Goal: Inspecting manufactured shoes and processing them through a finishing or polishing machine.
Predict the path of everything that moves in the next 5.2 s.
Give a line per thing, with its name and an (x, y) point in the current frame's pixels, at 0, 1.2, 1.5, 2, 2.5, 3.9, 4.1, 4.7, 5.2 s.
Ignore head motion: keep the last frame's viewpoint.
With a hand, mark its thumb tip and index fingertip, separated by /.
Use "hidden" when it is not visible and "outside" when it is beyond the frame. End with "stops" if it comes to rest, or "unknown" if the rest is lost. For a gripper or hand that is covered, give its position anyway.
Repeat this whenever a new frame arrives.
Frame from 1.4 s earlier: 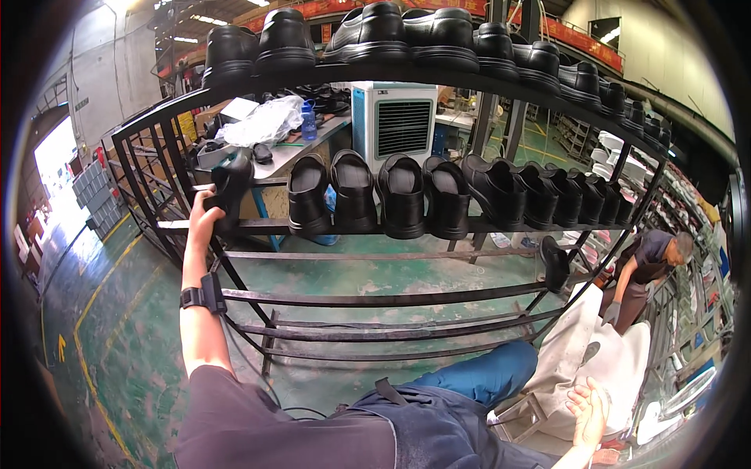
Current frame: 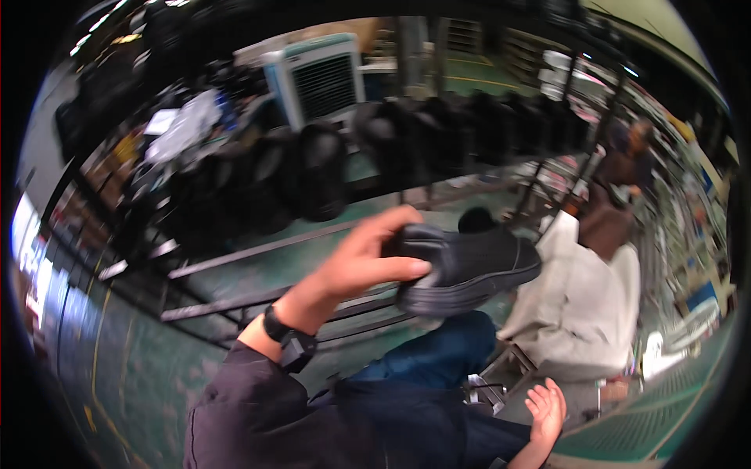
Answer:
black leather shoe: (464, 270) (127, 232) (116, 238) hidden hidden hidden hidden hidden hidden
black leather shoe: hidden hidden hidden hidden hidden hidden hidden (487, 425) (472, 401)
left hand: (421, 273)/(419, 245) (120, 236)/(117, 235) (115, 255)/(105, 243) (457, 279)/(463, 281) (496, 306)/(492, 302) (506, 350)/(516, 348) (521, 405)/(539, 406) (501, 399)/(502, 413) (511, 373)/(506, 375)
right hand: (555, 390)/(550, 381) (538, 376)/(537, 366) (528, 375)/(527, 369) (625, 381)/(622, 364) unknown

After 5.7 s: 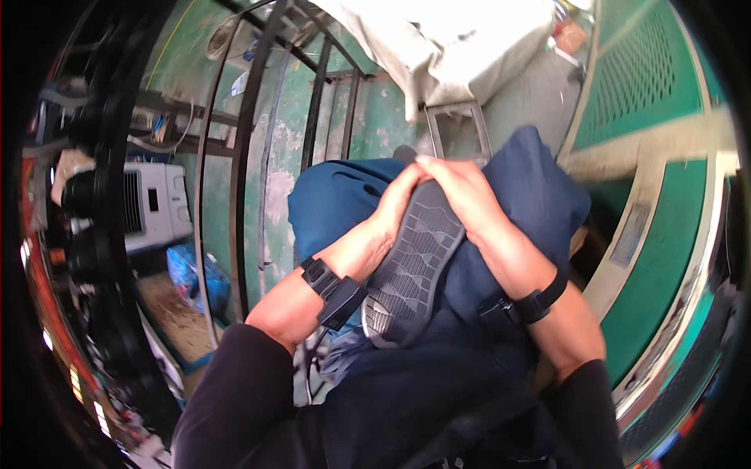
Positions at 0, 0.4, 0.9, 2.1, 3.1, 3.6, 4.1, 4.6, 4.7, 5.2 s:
black leather shoe: (413, 263) (407, 269) (422, 234) (548, 316) (344, 217) (320, 126) stops
green shoe last: hidden hidden hidden (501, 135) (247, 39) (247, 39) hidden hidden hidden hidden
left hand: (422, 162)/(443, 176) (405, 173)/(438, 178) (404, 207)/(446, 220) (407, 410)/(452, 281) (347, 211)/(343, 211) (373, 203)/(377, 194) (327, 214)/(328, 210) (307, 189)/(304, 181) (298, 192)/(295, 183) (275, 216)/(275, 204)
right hand: (428, 158)/(414, 178) (417, 175)/(411, 185) (466, 112)/(438, 139) (517, 151)/(478, 146) (489, 123)/(476, 125) (484, 178)/(464, 165) unknown

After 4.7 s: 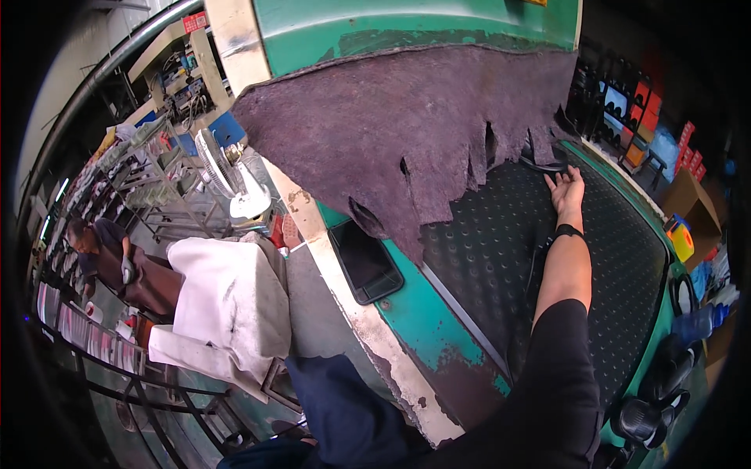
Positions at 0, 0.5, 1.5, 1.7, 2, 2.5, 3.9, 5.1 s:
black leather shoe: (543, 162) (539, 160) (536, 274) (528, 283) outside (323, 434) (318, 432) (341, 430)
green shoe last: hidden hidden (502, 264) (491, 286) (252, 419) hidden hidden (275, 430)
left hand: outside outside (192, 467)/(190, 457) (211, 440)/(206, 423) outside/(254, 420) (277, 453)/(291, 441) (236, 439)/(244, 421) outside
right hand: (568, 165)/(575, 168) (567, 161)/(584, 165) (536, 263)/(547, 231) (540, 237)/(541, 229) (429, 344)/(327, 311) (279, 390)/(281, 399) (247, 389)/(249, 407) (279, 412)/(278, 426)

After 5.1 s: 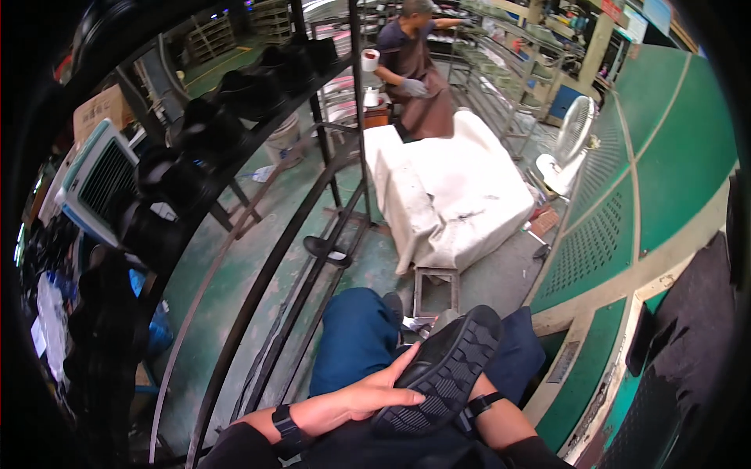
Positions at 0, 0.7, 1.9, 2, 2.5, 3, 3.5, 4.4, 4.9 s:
black leather shoe: (444, 371) (403, 277) (330, 249) stops
black leather shoe: hidden hidden hidden hidden hidden hidden hidden (637, 424) (581, 401)
green shoe last: (444, 322) (403, 82) (403, 82) (403, 82) hidden hidden hidden hidden hidden
green shoe last: hidden hidden hidden hidden hidden hidden hidden (675, 397) (595, 345)
left hand: (424, 398)/(425, 347) (415, 292)/(417, 279) (343, 352)/(341, 346) (340, 352)/(338, 345) (341, 260)/(347, 251) (393, 282)/(391, 273) (377, 286)/(375, 275) (407, 307)/(414, 303) (519, 438)/(559, 348)
right hand: (461, 317)/(442, 321) (427, 247)/(418, 239) (429, 318)/(430, 310) (428, 318)/(428, 311) (562, 281)/(550, 264) (685, 360)/(684, 361) (664, 330)/(666, 335) (664, 403)/(662, 406) (661, 384)/(656, 339)

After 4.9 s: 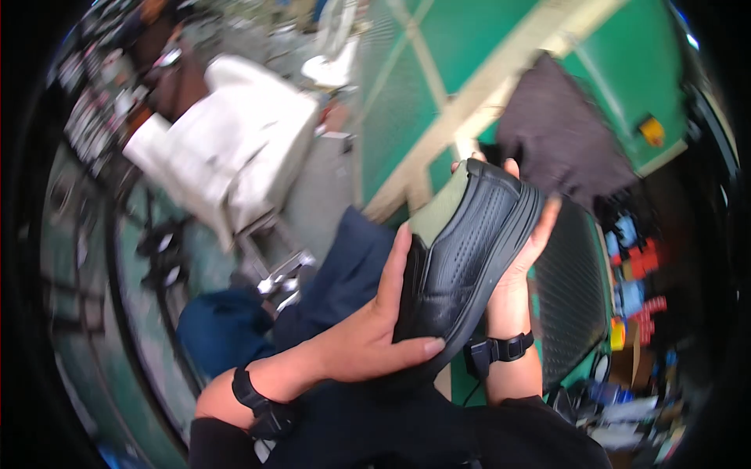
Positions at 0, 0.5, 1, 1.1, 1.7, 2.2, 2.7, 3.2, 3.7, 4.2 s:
black leather shoe: (467, 267) (294, 308) (287, 321) (288, 320) (292, 330) (291, 282) (312, 320) (243, 267) (182, 295) (173, 297)
green shoe last: (440, 209) hidden hidden hidden hidden hidden hidden (245, 106) (203, 149) (203, 149)
left hand: (432, 341)/(401, 233) (276, 312)/(287, 294) (259, 254)/(254, 246) (269, 247)/(271, 241) (273, 268)/(292, 261) (248, 300)/(289, 277) (307, 337)/(285, 309) (267, 379)/(184, 269) (192, 299)/(193, 298) (192, 298)/(186, 302)
right hand: (550, 206)/(513, 168) (322, 236)/(309, 246) (285, 254)/(271, 262) (285, 258)/(272, 265) (284, 274)/(275, 283) (310, 212)/(283, 223) (301, 230)/(279, 243) (277, 161)/(247, 183) (203, 235)/(199, 242) (325, 188)/(324, 195)

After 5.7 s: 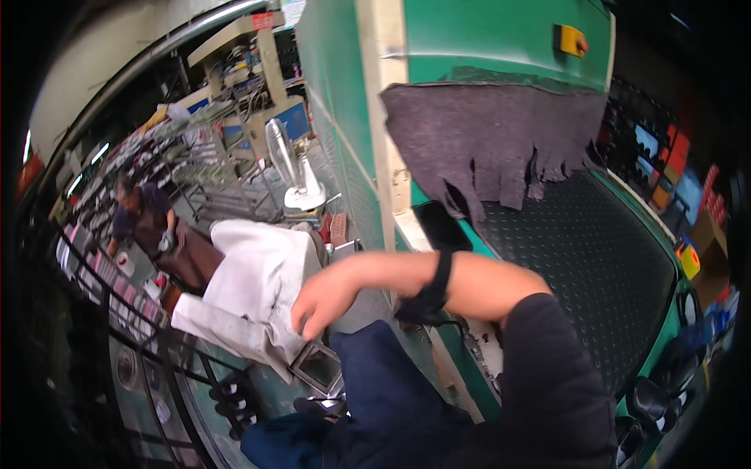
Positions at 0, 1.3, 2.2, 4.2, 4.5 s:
black leather shoe: hidden hidden (531, 205) (341, 432) (334, 439)
left hand: (283, 452)/(282, 448) outside (236, 428)/(232, 419) (300, 381)/(312, 379) (298, 386)/(313, 387)
right hand: (312, 338)/(301, 329) (554, 193)/(560, 196) (528, 206)/(542, 188) (315, 377)/(310, 385) (305, 390)/(305, 399)

